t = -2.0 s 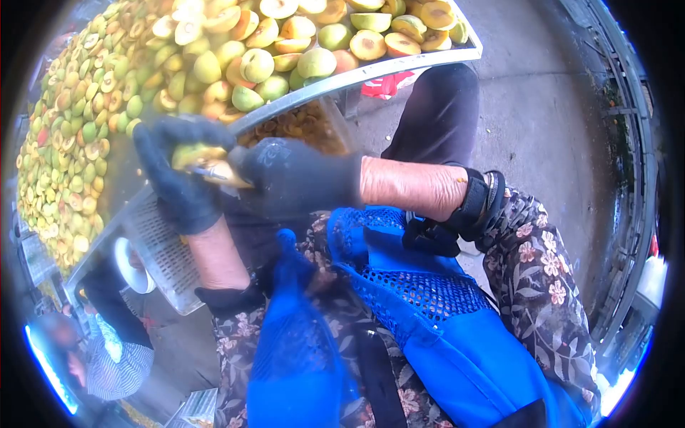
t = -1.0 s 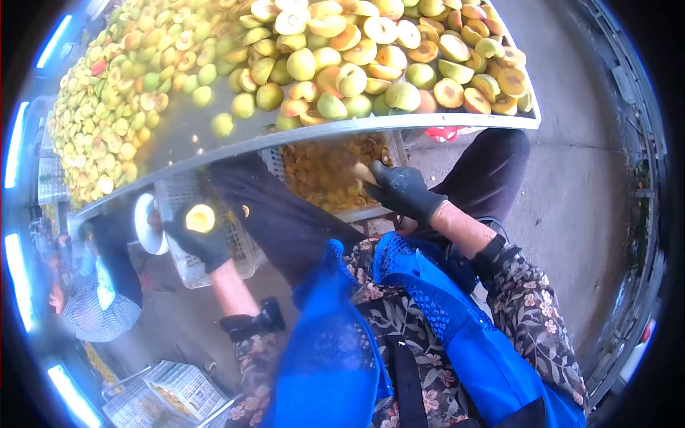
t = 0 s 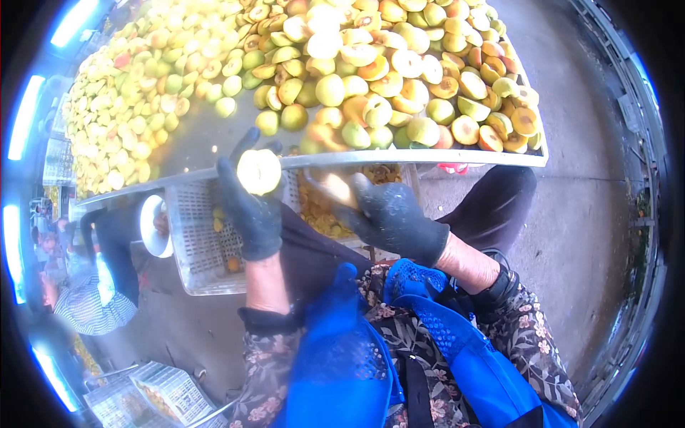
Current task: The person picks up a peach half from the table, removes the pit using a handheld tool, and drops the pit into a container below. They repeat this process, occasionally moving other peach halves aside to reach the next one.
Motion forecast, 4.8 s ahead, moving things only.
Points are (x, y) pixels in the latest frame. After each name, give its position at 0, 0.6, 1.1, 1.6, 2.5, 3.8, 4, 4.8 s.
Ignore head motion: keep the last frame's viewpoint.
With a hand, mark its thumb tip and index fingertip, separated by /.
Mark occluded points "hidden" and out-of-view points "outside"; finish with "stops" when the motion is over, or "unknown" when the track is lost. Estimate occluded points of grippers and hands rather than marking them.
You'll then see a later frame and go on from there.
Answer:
wooden-handled pitting tool: (336, 188) (341, 200) (350, 191) (364, 178) (341, 201) (348, 212) (345, 216) (350, 213)
peach half: (259, 171) (329, 178) (336, 169) (363, 153) (331, 186) (344, 198) (343, 200) (359, 202)
left hand: (283, 163)/(239, 137) (316, 160)/(312, 145) (322, 145)/(325, 137) (355, 153)/(347, 122) (329, 164)/(306, 134) (279, 185)/(310, 141) (264, 198)/(307, 138) (311, 196)/(312, 144)
right hand: (340, 210)/(346, 189) (341, 236)/(363, 216) (359, 218)/(367, 201) (352, 195)/(346, 202) (350, 225)/(367, 214) (354, 240)/(361, 221) (350, 242)/(358, 222) (359, 239)/(363, 221)

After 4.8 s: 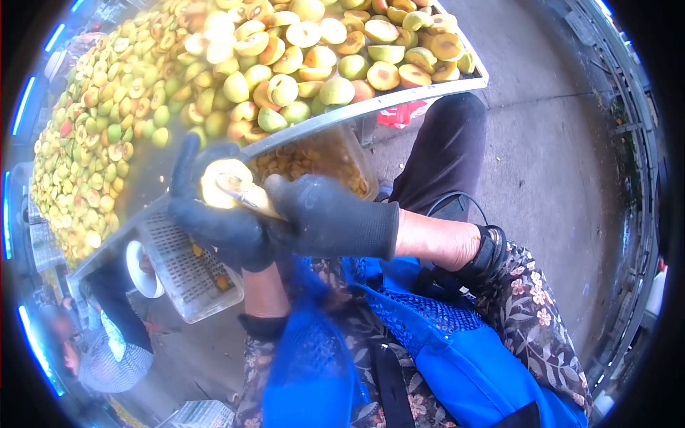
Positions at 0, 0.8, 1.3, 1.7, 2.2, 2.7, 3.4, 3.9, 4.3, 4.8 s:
wooden-handled pitting tool: (253, 197) (253, 194) (254, 204) (259, 203) (261, 215) (330, 180) (344, 174) (339, 179) (292, 150) (257, 125)
peach half: (226, 183) (226, 178) (226, 189) (228, 192) (223, 187) (180, 218) hidden hidden hidden hidden
peach half: hidden hidden hidden hidden hidden hidden hidden (187, 133) (164, 156) (221, 157)
left hand: (179, 193)/(189, 145) (202, 167)/(196, 140) (153, 176)/(218, 129) (154, 183)/(215, 139) (167, 167)/(235, 141) (165, 206)/(158, 192) (169, 116)/(152, 115) (189, 136)/(181, 115) (173, 142)/(150, 135) (181, 144)/(209, 114)
right hand: (268, 220)/(270, 201) (271, 216)/(275, 198) (273, 226)/(278, 201) (270, 232)/(279, 206) (276, 237)/(274, 231) (343, 193)/(346, 180) (350, 189)/(356, 179) (344, 193)/(351, 180) (303, 169)/(291, 140) (238, 154)/(252, 152)

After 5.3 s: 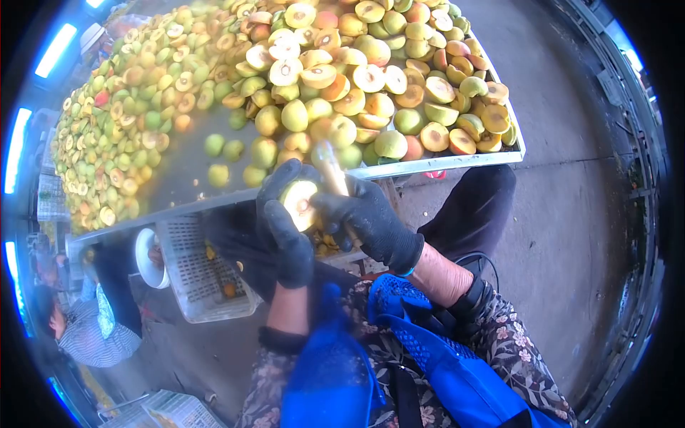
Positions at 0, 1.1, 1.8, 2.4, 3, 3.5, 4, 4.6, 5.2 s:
wooden-handled pitting tool: (332, 171) (312, 226) (321, 226) (322, 235) (330, 239) (327, 233) (372, 228) (374, 228) (330, 234)
peach half: (300, 204) (295, 216) (312, 215) (305, 218) (306, 221) (298, 201) (222, 240) hidden hidden
peach half: (218, 174) (218, 174) (218, 174) (218, 174) (218, 174) (218, 174) (218, 174) (217, 169) (282, 221)
left hand: (267, 204)/(289, 170) (251, 194)/(281, 164) (310, 195)/(300, 165) (270, 194)/(296, 166) (275, 191)/(309, 172) (263, 185)/(296, 164) (197, 231)/(207, 215) (221, 170)/(213, 158) (293, 215)/(245, 206)
right hand: (318, 200)/(319, 208) (329, 248)/(336, 234) (338, 248)/(338, 225) (326, 258)/(338, 244) (336, 267)/(334, 256) (338, 251)/(335, 230) (379, 241)/(382, 229) (377, 241)/(384, 229) (338, 254)/(336, 233)

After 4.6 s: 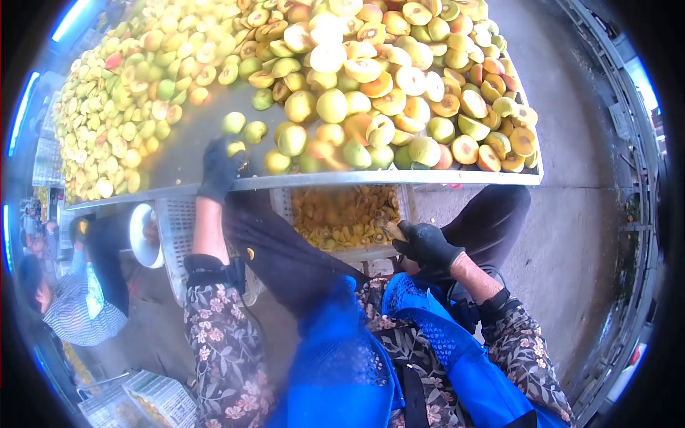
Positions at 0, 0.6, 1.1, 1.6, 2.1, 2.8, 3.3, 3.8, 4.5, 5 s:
wooden-handled pitting tool: (394, 231) (367, 237) (364, 246) (368, 242) (365, 251) (368, 251) (374, 249) (389, 229) (404, 227) (372, 214)
peach half: (236, 150) (323, 220) (359, 237) (368, 239) (370, 247) (369, 234) (346, 218) (210, 242) hidden hidden
peach half: (233, 122) (233, 122) (233, 122) (233, 122) (233, 122) (233, 122) (233, 122) (233, 122) (232, 123) (256, 167)
left hand: (241, 151)/(233, 138) (331, 213)/(287, 199) (335, 221)/(337, 215) (348, 223)/(360, 198) (334, 214)/(367, 207) (341, 198)/(372, 192) (315, 195)/(349, 177) (178, 237)/(189, 214) (227, 131)/(217, 112) (267, 172)/(241, 146)
right hand: (397, 244)/(403, 233) (372, 257)/(374, 236) (371, 268)/(383, 255) (373, 261)/(381, 249) (370, 276)/(377, 260) (372, 275)/(362, 253) (380, 268)/(378, 253) (394, 240)/(397, 225) (407, 241)/(412, 232) (374, 232)/(374, 210)

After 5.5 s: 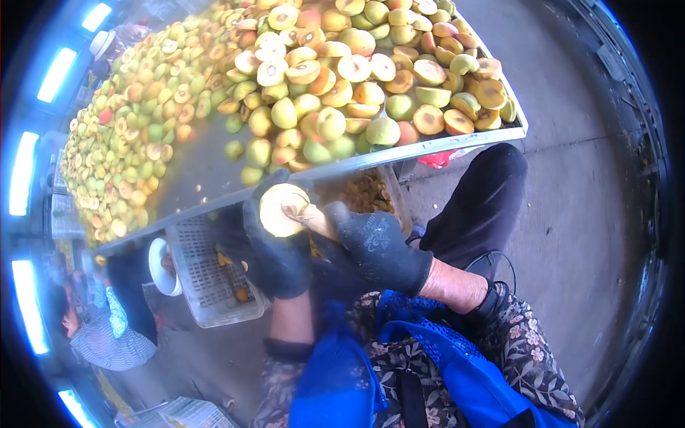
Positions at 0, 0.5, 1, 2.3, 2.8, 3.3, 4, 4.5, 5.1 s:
wooden-handled pitting tool: (315, 219) (317, 240) (321, 250) (379, 230) (377, 233) (311, 212) (308, 249) (317, 247) (316, 243)
peach half: (284, 210) (294, 225) (297, 229) (212, 251) hidden hidden hidden hidden hidden
peach half: (252, 174) (252, 174) (252, 174) (252, 174) (237, 158) (240, 197) (281, 235) (297, 235) (292, 222)
left hand: (292, 199)/(280, 185) (300, 211)/(298, 196) (266, 203)/(292, 189) (193, 225)/(185, 218) (244, 162)/(230, 147) (265, 186)/(213, 171) (287, 220)/(256, 208) (243, 206)/(301, 203) (247, 201)/(295, 199)
right hand: (321, 247)/(305, 213) (330, 267)/(317, 236) (327, 275)/(326, 265) (387, 242)/(390, 229) (381, 245)/(391, 235) (313, 235)/(317, 212) (318, 282)/(322, 254) (327, 269)/(331, 254) (327, 262)/(327, 246)

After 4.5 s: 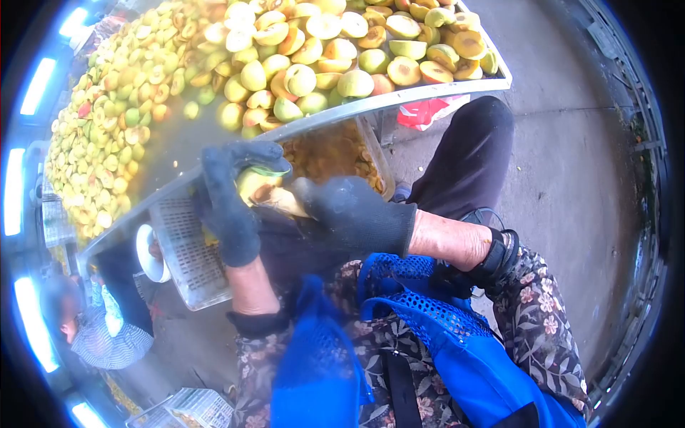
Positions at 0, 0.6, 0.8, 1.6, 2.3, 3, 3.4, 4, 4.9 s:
wooden-handled pitting tool: (284, 200) (284, 197) (288, 199) (348, 165) (370, 165) (275, 194) (280, 196) (302, 196) (283, 185)
peach half: (258, 184) (255, 172) (248, 168) hidden hidden hidden hidden hidden hidden
peach half: (230, 116) (230, 116) (230, 116) (230, 116) (202, 131) (242, 185) (252, 182) (278, 182) (246, 171)
left hand: (196, 153)/(260, 149) (206, 152)/(254, 145) (214, 152)/(233, 143) (221, 130)/(208, 108) (192, 131)/(189, 114) (229, 170)/(210, 160) (224, 176)/(231, 169) (254, 153)/(287, 161) (271, 154)/(232, 139)
right hand: (296, 223)/(300, 208) (296, 216)/(297, 200) (299, 219)/(292, 205) (360, 174)/(362, 163) (380, 177)/(381, 160) (291, 217)/(297, 199) (299, 216)/(311, 201) (317, 218)/(323, 203) (291, 218)/(301, 192)

